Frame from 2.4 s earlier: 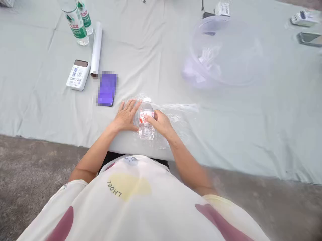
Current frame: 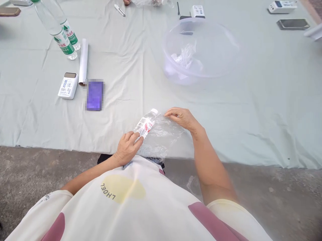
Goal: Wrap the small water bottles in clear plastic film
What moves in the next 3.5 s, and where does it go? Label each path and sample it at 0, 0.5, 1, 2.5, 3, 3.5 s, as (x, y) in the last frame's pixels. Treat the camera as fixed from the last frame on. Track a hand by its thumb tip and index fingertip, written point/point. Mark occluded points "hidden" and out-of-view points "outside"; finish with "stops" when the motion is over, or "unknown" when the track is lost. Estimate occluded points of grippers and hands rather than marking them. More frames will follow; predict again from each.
small water bottle with red and white label: (145, 126) (144, 124) (153, 130) (153, 116) (159, 128) (147, 125)
sheet of clear plastic film: (160, 134) (159, 132) (164, 133) (155, 114) (160, 128) (146, 125)
left hand: (139, 142)/(143, 140) (137, 140)/(139, 137) (149, 154)/(149, 153) (144, 132)/(145, 124) (147, 141)/(155, 130) (144, 111)/(149, 121)
right hand: (171, 115)/(165, 117) (171, 113)/(168, 116) (178, 110)/(172, 108) (174, 96)/(173, 92) (177, 112)/(174, 118) (165, 119)/(162, 112)

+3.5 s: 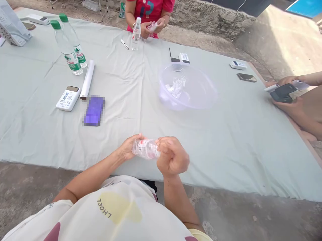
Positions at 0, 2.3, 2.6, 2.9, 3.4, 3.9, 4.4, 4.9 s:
small water bottle with red and white label: (147, 149) (151, 42) stops
sheet of clear plastic film: (147, 149) (151, 42) stops
sheet of clear plastic film: (178, 86) (178, 86) (178, 86) (178, 86) (200, 85) (166, 129) (130, 133) (138, 137)
left hand: (142, 132)/(146, 141) (145, 133)/(149, 134) (145, 134)/(150, 134) (146, 134)/(151, 134) (147, 134)/(151, 134) (146, 128)/(153, 132) (130, 123)/(129, 122) (125, 126)/(120, 126)

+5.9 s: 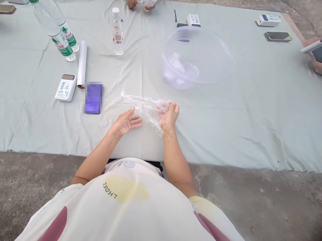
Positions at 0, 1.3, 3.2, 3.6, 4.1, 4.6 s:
small water bottle with red and white label: (117, 32) (117, 32) hidden (129, 118) (125, 120) (122, 119)
sheet of clear plastic film: (149, 111) (139, 122) (144, 122) (140, 121) stops
left hand: (135, 107)/(133, 111) (114, 125)/(111, 123) (135, 138)/(137, 111) (137, 132)/(131, 106) (120, 136)/(113, 121) (115, 136)/(116, 138)
right hand: (172, 100)/(170, 105) (166, 114)/(164, 116) unknown

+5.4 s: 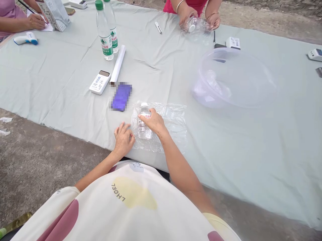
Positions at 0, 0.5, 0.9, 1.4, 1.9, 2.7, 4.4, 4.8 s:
small water bottle with red and white label: (145, 121) (143, 122) (143, 122) (154, 122) (167, 124) (195, 132) (178, 106) (193, 51)
sheet of clear plastic film: (161, 127) (160, 128) (158, 129) (165, 134) (172, 131) (198, 137) (179, 107) (188, 58)
left hand: (131, 137)/(132, 138) (136, 137)/(137, 137) (142, 137)/(138, 135) (153, 138)/(155, 141) (169, 147)/(169, 151) (186, 145)/(187, 143) unknown
right hand: (140, 115)/(148, 110) (139, 103)/(134, 99) (141, 104)/(137, 107) (163, 111)/(155, 108) (182, 114)/(177, 109) (188, 130)/(192, 128) (160, 109)/(166, 95) (193, 45)/(200, 32)

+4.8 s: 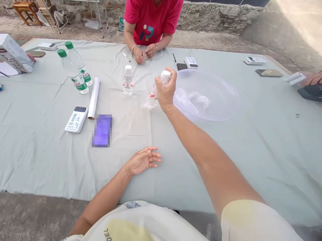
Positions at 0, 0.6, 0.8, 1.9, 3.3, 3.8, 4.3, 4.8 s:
small water bottle with red and white label: (158, 87) (156, 62) stops
sheet of clear plastic film: (155, 92) (155, 62) stops
sheet of clear plastic film: hidden hidden hidden (194, 100) (155, 172) (153, 164) (152, 166) (147, 162)
left hand: (152, 148)/(158, 150) (153, 150)/(157, 151) (152, 150)/(157, 151) (153, 150)/(157, 150) (126, 156)/(127, 159) (142, 158)/(136, 149) (121, 161)/(114, 146) (132, 186)/(134, 156)
right hand: (157, 78)/(159, 67) (141, 64)/(149, 50) (126, 74)/(127, 61) (186, 100)/(193, 98) (171, 164)/(175, 161) (167, 165)/(172, 164) (184, 159)/(187, 156) (194, 148)/(191, 149)

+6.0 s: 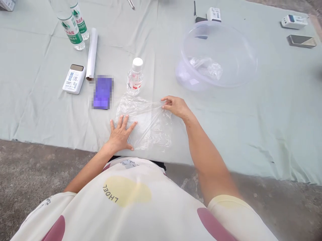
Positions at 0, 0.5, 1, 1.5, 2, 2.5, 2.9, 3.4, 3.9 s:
small water bottle with red and white label: (135, 77) (135, 77) (140, 115) (133, 120) (127, 120) (129, 123) stops
sheet of clear plastic film: (146, 123) (145, 124) (145, 124) (145, 124) (145, 124) (145, 124) (147, 128) (147, 129) (150, 134)
left hand: (132, 150)/(136, 122) (134, 150)/(137, 122) (135, 150)/(134, 120) (127, 139)/(116, 118) (114, 135)/(116, 137) (118, 138)/(114, 136) (117, 139)/(114, 128) (115, 140)/(115, 143) (121, 140)/(123, 143)
right hand: (164, 107)/(161, 102) (126, 88)/(132, 74) (147, 108)/(137, 112) (129, 118)/(135, 125) (124, 119)/(131, 124) (138, 114)/(138, 112) (164, 131)/(168, 120) (119, 102)/(115, 104) (131, 102)/(131, 107)

